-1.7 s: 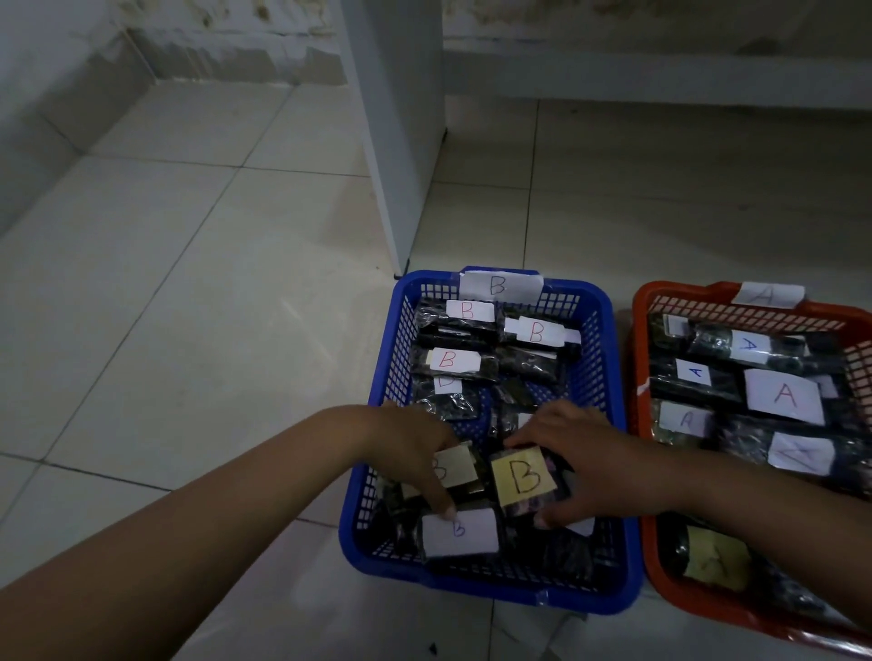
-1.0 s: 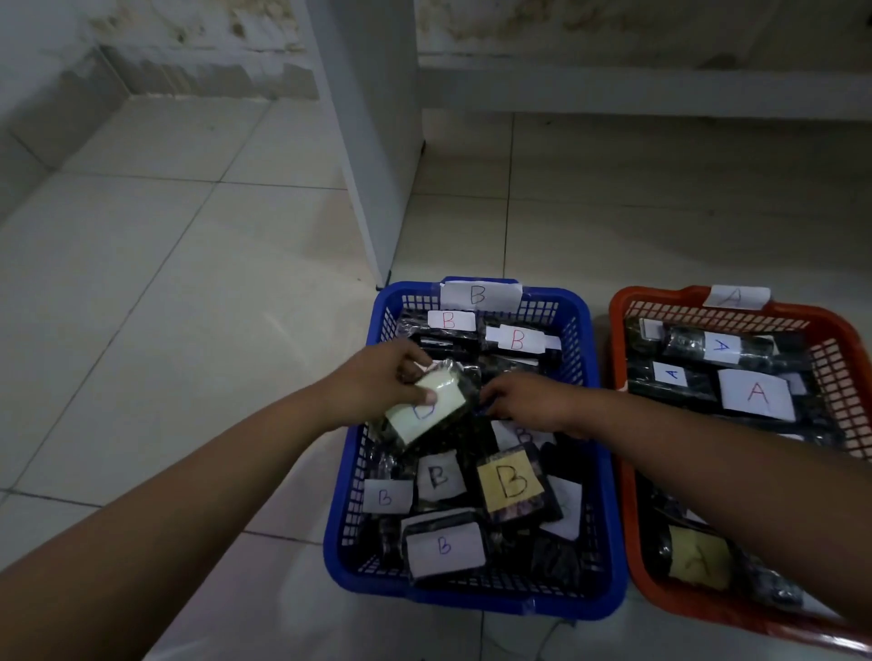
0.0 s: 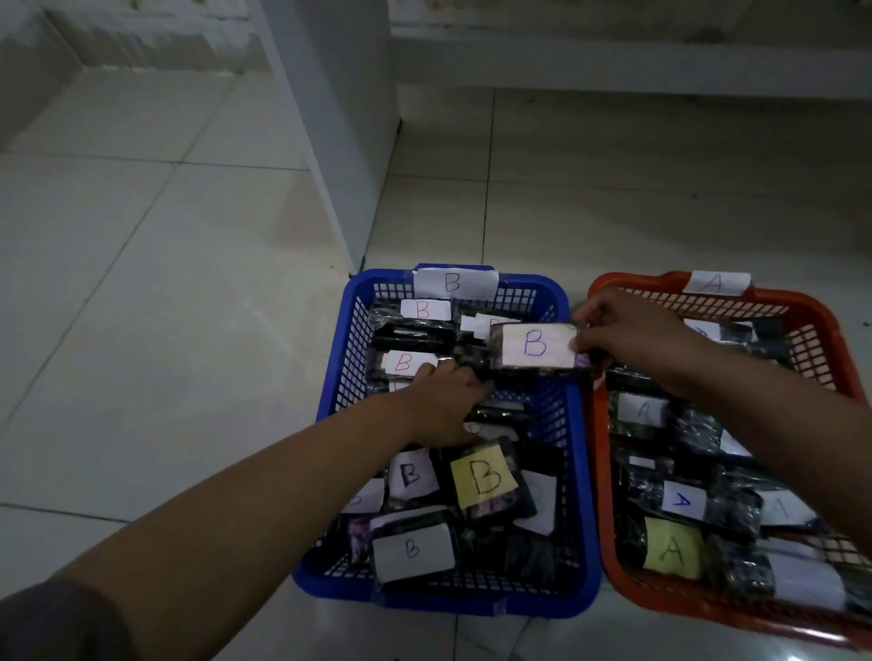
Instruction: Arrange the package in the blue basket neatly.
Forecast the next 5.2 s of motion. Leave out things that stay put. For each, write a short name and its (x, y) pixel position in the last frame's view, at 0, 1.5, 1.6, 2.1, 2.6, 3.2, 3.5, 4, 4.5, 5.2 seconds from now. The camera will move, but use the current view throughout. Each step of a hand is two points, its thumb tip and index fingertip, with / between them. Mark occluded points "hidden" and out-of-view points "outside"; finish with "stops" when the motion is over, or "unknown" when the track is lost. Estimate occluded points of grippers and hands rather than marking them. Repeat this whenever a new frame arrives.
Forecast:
small black package with yellow B label: (485, 478) (485, 478) (485, 478) (485, 478) (485, 478) (485, 478) (485, 478) (485, 478) (485, 478) (474, 398)
black package with large cream B label: (538, 346) (470, 390) (471, 390) (487, 403) hidden hidden hidden hidden hidden hidden
black package with white label, black B: hidden (443, 423) (442, 422) (434, 372) (486, 405) (483, 398) (485, 396) (481, 393) (478, 388) (457, 394)
shiny black package with red B label: (407, 364) (407, 364) (407, 364) (407, 364) (407, 364) (407, 382) (409, 385) (409, 386) (411, 379) (400, 377)
left hand: (486, 436)/(496, 385) (408, 455)/(436, 411) (407, 454)/(435, 412) (429, 411)/(436, 340) (422, 470)/(441, 425) (400, 379)/(411, 352) (394, 389)/(397, 360) (379, 395)/(411, 353) (395, 384)/(395, 361) (417, 453)/(428, 421)
right hand: (565, 343)/(570, 324) (492, 404)/(480, 380) (492, 402)/(478, 380) (463, 379)/(448, 338) (503, 425)/(501, 378) (517, 402)/(486, 365) (518, 405)/(481, 360) (520, 411)/(493, 369) (518, 389)/(503, 379) (519, 421)/(487, 392)

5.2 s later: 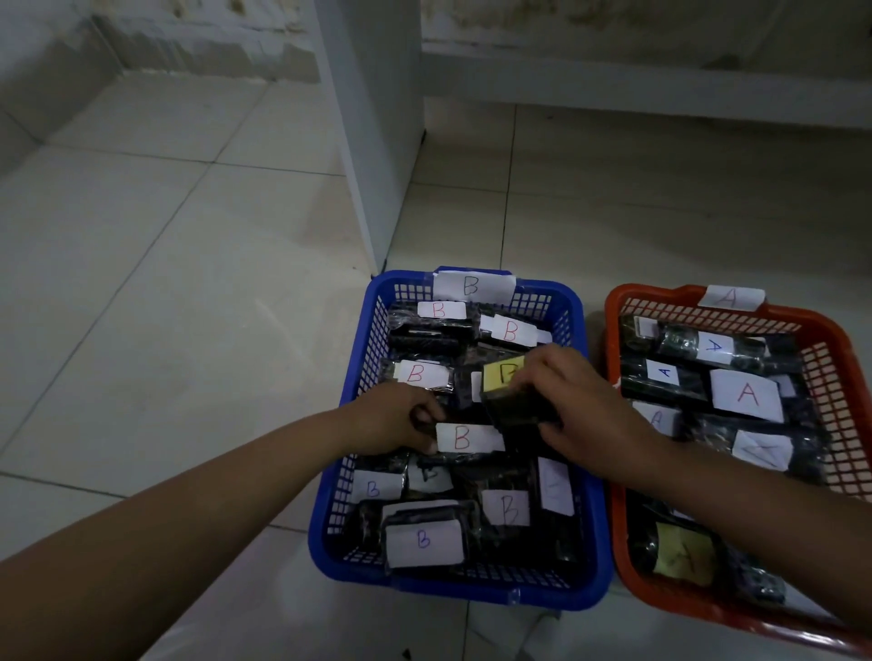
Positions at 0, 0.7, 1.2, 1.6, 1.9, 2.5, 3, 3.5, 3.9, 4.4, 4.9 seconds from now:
small black package with yellow B label: (510, 386) (489, 346) (387, 389) (389, 391) (411, 360) (400, 349) (391, 358) (376, 327) (393, 345) (435, 355) (540, 362)
black package with white label, black B: (480, 387) (480, 387) (480, 387) (491, 386) (498, 385) (494, 385) (518, 383) (518, 383) (503, 388) (523, 373) (521, 372)
black package with white label, red B: (469, 440) (470, 438) (470, 438) (470, 438) (470, 438) (470, 438) (470, 440) (417, 392) (423, 391) hidden hidden
left hand: (435, 449)/(446, 418) (380, 361)/(401, 350) (387, 424)/(393, 347) (391, 416)/(405, 356) (408, 386)/(415, 325) (399, 382)/(410, 321) (387, 389)/(404, 330) (383, 361)/(389, 298) (397, 379)/(407, 316) (423, 388)/(436, 329) (493, 410)/(489, 342)
right hand: (537, 421)/(509, 390) (486, 386)/(481, 320) (405, 434)/(400, 375) (452, 395)/(442, 358) (498, 397)/(489, 367) (470, 405)/(465, 355) (463, 460)/(448, 414) (423, 390)/(420, 367) (497, 410)/(481, 361) (536, 387)/(525, 357) (517, 410)/(512, 341)

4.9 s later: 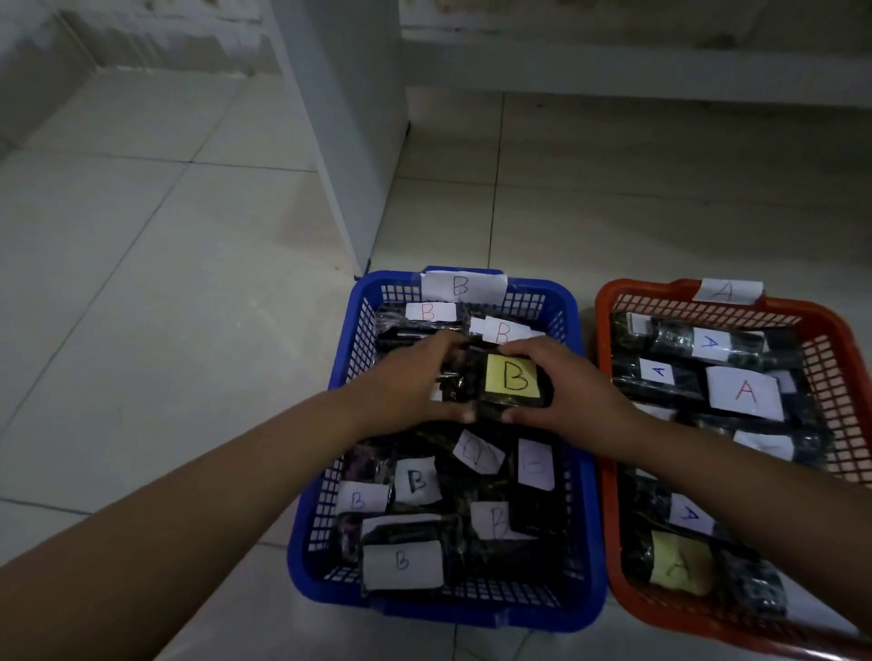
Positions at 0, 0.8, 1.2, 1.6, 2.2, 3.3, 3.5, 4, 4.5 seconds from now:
small black package with yellow B label: (511, 379) (516, 392) (515, 380) (534, 370) (522, 383) (481, 406) (419, 405) (374, 457) (374, 455)
black package with white label, red B: hidden (408, 383) (407, 389) (409, 388) (396, 397) stops
long black package with square B label: (417, 481) (417, 481) (417, 481) (417, 481) (417, 481) (402, 505) (395, 502) (395, 503) (428, 491)
black package with wide label, red B: (399, 523) (399, 523) (399, 523) (399, 523) (399, 523) (390, 548) (392, 551) (386, 553) (393, 540)
long dark package with blue B label: (362, 497) (362, 497) (362, 497) (362, 497) (362, 497) hidden hidden hidden (341, 517)
left hand: (477, 418)/(473, 345) (449, 438)/(465, 414) (434, 449)/(447, 414) (439, 443)/(449, 408) (440, 463)/(446, 404) (393, 510)/(399, 472) (396, 513)/(405, 476) (380, 524)/(392, 475) (422, 451)/(406, 455)
right hand: (503, 416)/(496, 344) (508, 428)/(491, 358) (508, 415)/(502, 346) (524, 406)/(528, 336) (513, 420)/(514, 348) (468, 442)/(455, 371) (407, 447)/(398, 374) (387, 475)/(364, 436) (436, 401)/(407, 359)

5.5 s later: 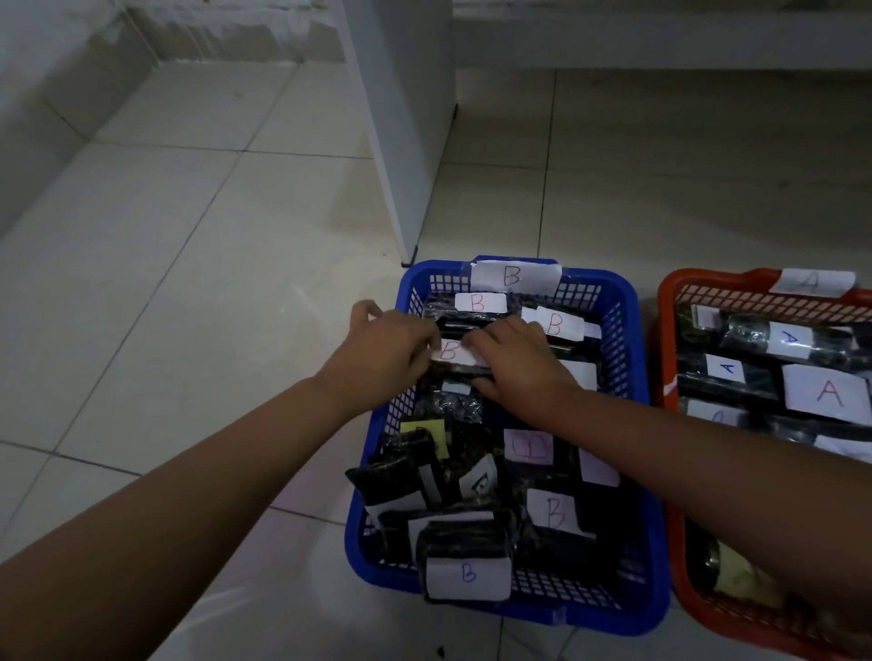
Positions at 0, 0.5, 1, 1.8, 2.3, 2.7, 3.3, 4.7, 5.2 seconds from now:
black package with white label, red B: (456, 353) (460, 395) (457, 400) (464, 399) (461, 407) stops
black package with white label, small blue B: (467, 572) (467, 572) (467, 572) (467, 572) (467, 572) (467, 572) (467, 572) (483, 435) (587, 524)
long black package with square B label: (477, 478) (477, 478) (477, 478) (477, 478) (474, 481) (434, 461) (460, 399) (581, 396) (573, 401)
black package with faint blue B label: (598, 467) (598, 467) (598, 467) (598, 467) (582, 445) (569, 428) (552, 443) (552, 443) hidden
left hand: (430, 346)/(437, 349) (451, 366)/(480, 349) (480, 347)/(483, 336) (458, 396)/(456, 381) (422, 478)/(450, 446) (446, 430)/(467, 415) (428, 358)/(436, 356) (495, 462)/(484, 410) (588, 550)/(572, 489)
right hand: (472, 380)/(463, 336) (496, 418)/(489, 388) (530, 453)/(508, 423) (586, 413)/(564, 377) (617, 521)/(550, 460) (573, 431)/(542, 418) (532, 402)/(511, 392) (609, 414)/(602, 380) (603, 425)/(595, 389)

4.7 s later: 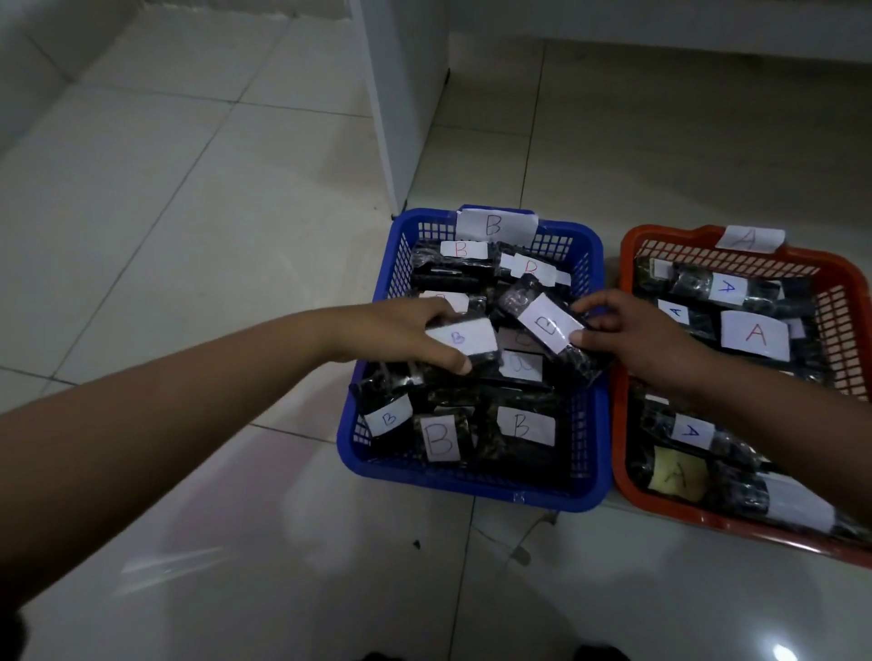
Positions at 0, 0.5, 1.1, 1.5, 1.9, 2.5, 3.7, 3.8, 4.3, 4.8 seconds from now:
black package with white label, small blue B: (462, 339) (546, 421) (539, 418) (534, 413) (528, 395) (442, 306) (422, 325) stops
long black package with square B label: (548, 324) (542, 327) (504, 322) (439, 297) (439, 290) stops
black package with wide label, red B: hidden hidden hidden hidden hidden (522, 415) (499, 331) stops
long dark package with blue B label: (387, 412) (387, 412) (387, 412) (387, 412) (387, 412) (387, 412) (385, 408) (384, 409) (383, 385) (411, 405)
small package with pinkish label, red B: (441, 438) (441, 438) (441, 438) (441, 438) (441, 438) (441, 438) (441, 438) (439, 437) (489, 337) (514, 341)
left hand: (471, 367)/(463, 329) (546, 443)/(536, 403) (536, 444)/(545, 381) (531, 437)/(541, 367) (520, 434)/(530, 354) (433, 329)/(441, 296) (390, 402)/(400, 360) (384, 397)/(398, 360) (373, 370)/(389, 342) (410, 388)/(408, 366)
right hand: (570, 336)/(566, 309) (565, 345)/(559, 315) (523, 320)/(509, 300) (458, 291)/(451, 275) (468, 271)/(455, 250) (520, 445)/(491, 382) (452, 396)/(446, 352) (432, 439)/(423, 374) (473, 348)/(474, 302) (499, 346)/(500, 326)

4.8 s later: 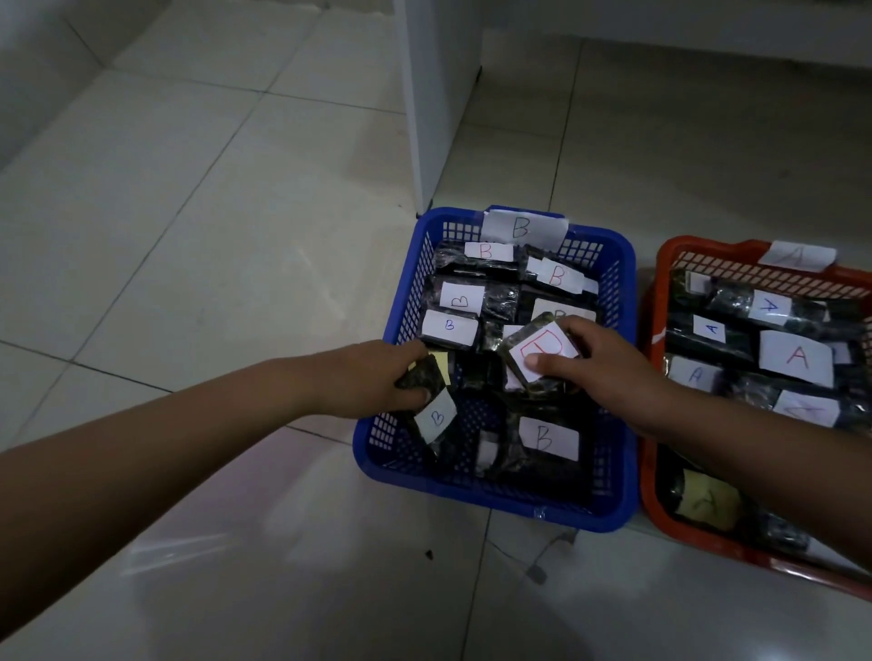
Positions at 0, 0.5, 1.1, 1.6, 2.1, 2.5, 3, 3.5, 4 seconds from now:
long dark package with blue B label: (433, 413) (442, 365) (399, 273) (402, 288) (414, 289) (421, 293) (426, 294) (425, 292) (424, 317)
small package with pinkish label, red B: (542, 352) (561, 330) (439, 414) (471, 407) (471, 429) (459, 435) (454, 443) (444, 444) (458, 447)
left hand: (432, 395)/(430, 371) (418, 345)/(417, 338) (370, 265)/(367, 267) (372, 281)/(371, 282) (384, 283)/(384, 283) (390, 286)/(390, 287) (398, 286)/(398, 286) (396, 284)/(397, 286) (396, 310)/(399, 306)
right hand: (527, 357)/(529, 335) (550, 335)/(536, 316) (423, 421)/(442, 400) (473, 406)/(482, 380) (476, 429)/(491, 417) (471, 426)/(479, 426) (479, 423)/(475, 423) (455, 435)/(453, 415) (497, 351)/(482, 359)

